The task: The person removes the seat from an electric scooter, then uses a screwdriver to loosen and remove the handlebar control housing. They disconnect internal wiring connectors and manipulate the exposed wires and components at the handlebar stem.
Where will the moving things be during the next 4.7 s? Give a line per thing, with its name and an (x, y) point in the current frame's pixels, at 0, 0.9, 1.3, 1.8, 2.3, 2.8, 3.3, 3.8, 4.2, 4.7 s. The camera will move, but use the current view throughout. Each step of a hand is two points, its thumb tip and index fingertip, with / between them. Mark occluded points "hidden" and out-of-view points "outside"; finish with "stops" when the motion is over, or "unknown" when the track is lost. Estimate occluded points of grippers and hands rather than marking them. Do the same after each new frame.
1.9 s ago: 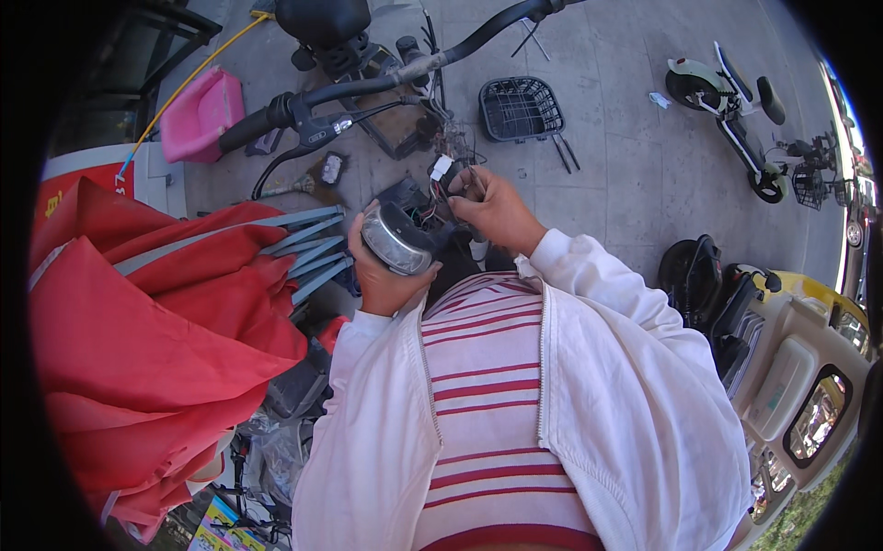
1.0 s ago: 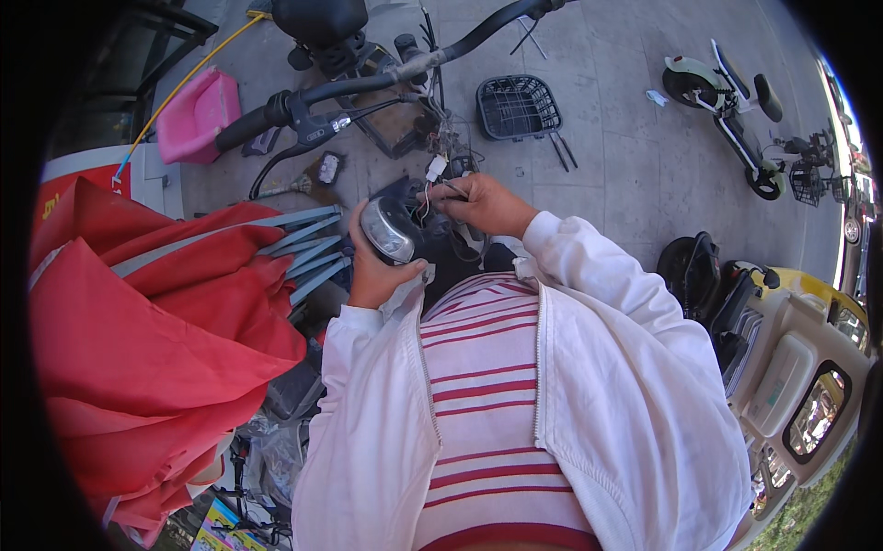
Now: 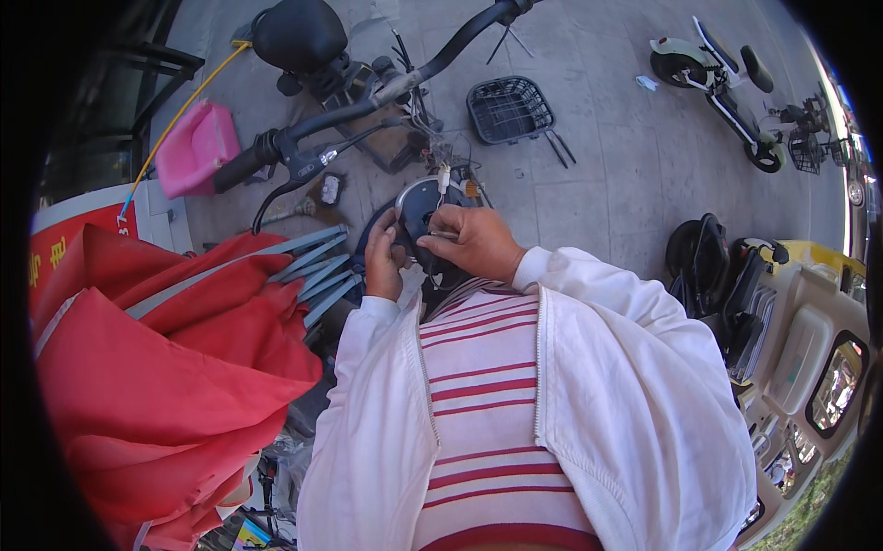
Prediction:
black headlight housing with chrome lamp: (418, 215) (413, 209) (387, 183) stops
wire bundle with white connector: (444, 180) (438, 181) (424, 181) (423, 182) (416, 179) (420, 171) (418, 159) (422, 163) stops
brown-handled screwdriver: (461, 215) (475, 192) (488, 195) (466, 206) (471, 205) (474, 166) (470, 176) (470, 170) (471, 164) (457, 160)
left hand: (390, 233)/(390, 213) (414, 224)/(412, 218) (366, 209)/(376, 208) (405, 195)/(394, 184) (429, 185)/(409, 165) (413, 181)/(408, 174) (401, 165)/(417, 161) (402, 167)/(418, 164) (409, 171)/(418, 165) (415, 177)/(407, 166)
right hand: (425, 244)/(436, 231) (440, 198)/(448, 205) (462, 194)/(469, 189) (425, 160)/(427, 175) (438, 176)/(432, 180) (430, 148)/(418, 142) (429, 149)/(415, 150) (430, 147)/(417, 149) (430, 155)/(417, 153) (430, 165)/(421, 160)

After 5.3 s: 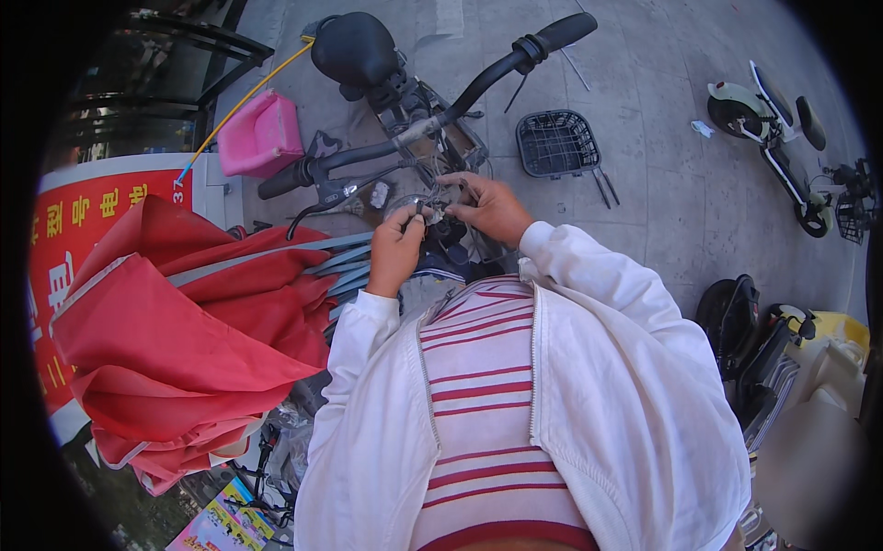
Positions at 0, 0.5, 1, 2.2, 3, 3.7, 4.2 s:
wire bundle with white connector: (432, 209) (431, 210) (431, 210) (439, 197) (439, 189) stops
brown-handled screwdriver: (470, 201) (489, 194) (491, 201) (485, 197) (467, 168) (477, 161) (477, 174)
left hand: (419, 217)/(428, 212) (420, 218)/(429, 213) (419, 216)/(428, 211) (438, 205)/(429, 193) (432, 211)/(425, 204) stops
right hand: (452, 212)/(442, 185) (459, 180)/(460, 181) (459, 188)/(460, 191) (453, 193)/(457, 192) (439, 153)/(442, 158) (444, 143)/(443, 148) (444, 145)/(444, 151)

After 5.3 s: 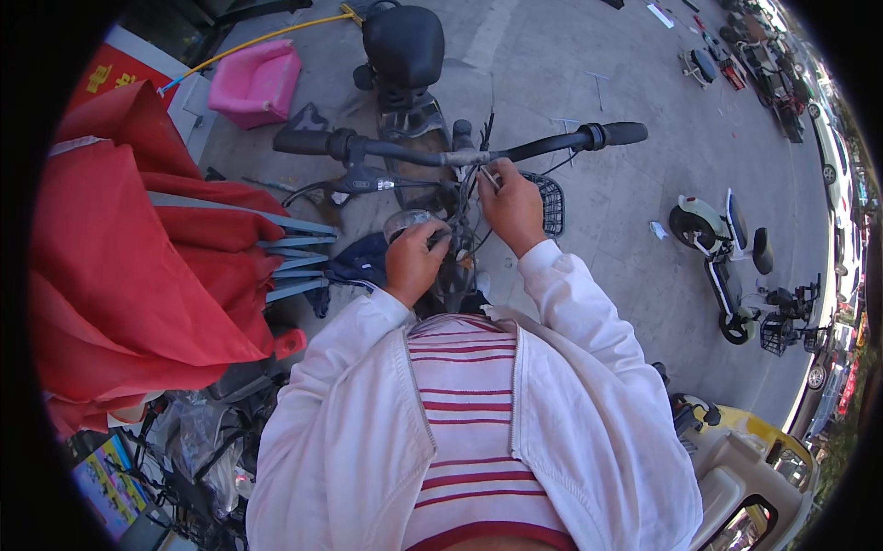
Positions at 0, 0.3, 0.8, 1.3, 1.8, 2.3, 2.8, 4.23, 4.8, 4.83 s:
wire bundle with white connector: (459, 216) (457, 228) (431, 238) (433, 243) (437, 245) (433, 248) (426, 243) (437, 232) (449, 219) (449, 219)
brown-handled screwdriver: (491, 180) (469, 141) (528, 216) (471, 271) (475, 272) (474, 272) (468, 256) (486, 238) stops
left hand: (446, 237)/(442, 226) (445, 234)/(443, 225) (383, 236)/(396, 241) (408, 257)/(410, 255) (437, 255)/(439, 249) (427, 244)/(434, 251) (424, 235)/(427, 250) (405, 222)/(429, 228) (390, 202)/(410, 213) (392, 202)/(411, 213)
right hand: (483, 179)/(489, 160) (484, 148)/(488, 120) (514, 214)/(518, 209) (442, 248)/(443, 242) (446, 241)/(453, 248) (445, 245)/(440, 250) (444, 239)/(450, 228) (460, 201)/(464, 197) (472, 190)/(474, 192) (471, 190)/(472, 193)

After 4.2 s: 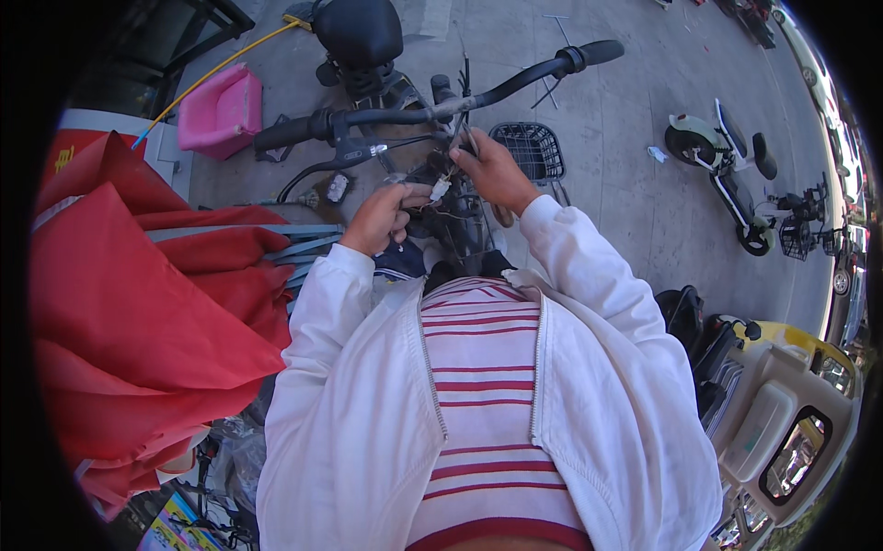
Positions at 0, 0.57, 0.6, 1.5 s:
wire bundle with white connector: (440, 190) (450, 174) (449, 174) (453, 190)
left hand: (406, 188)/(431, 189) (385, 173)/(408, 178) (387, 172)/(410, 178) (447, 184)/(458, 185)

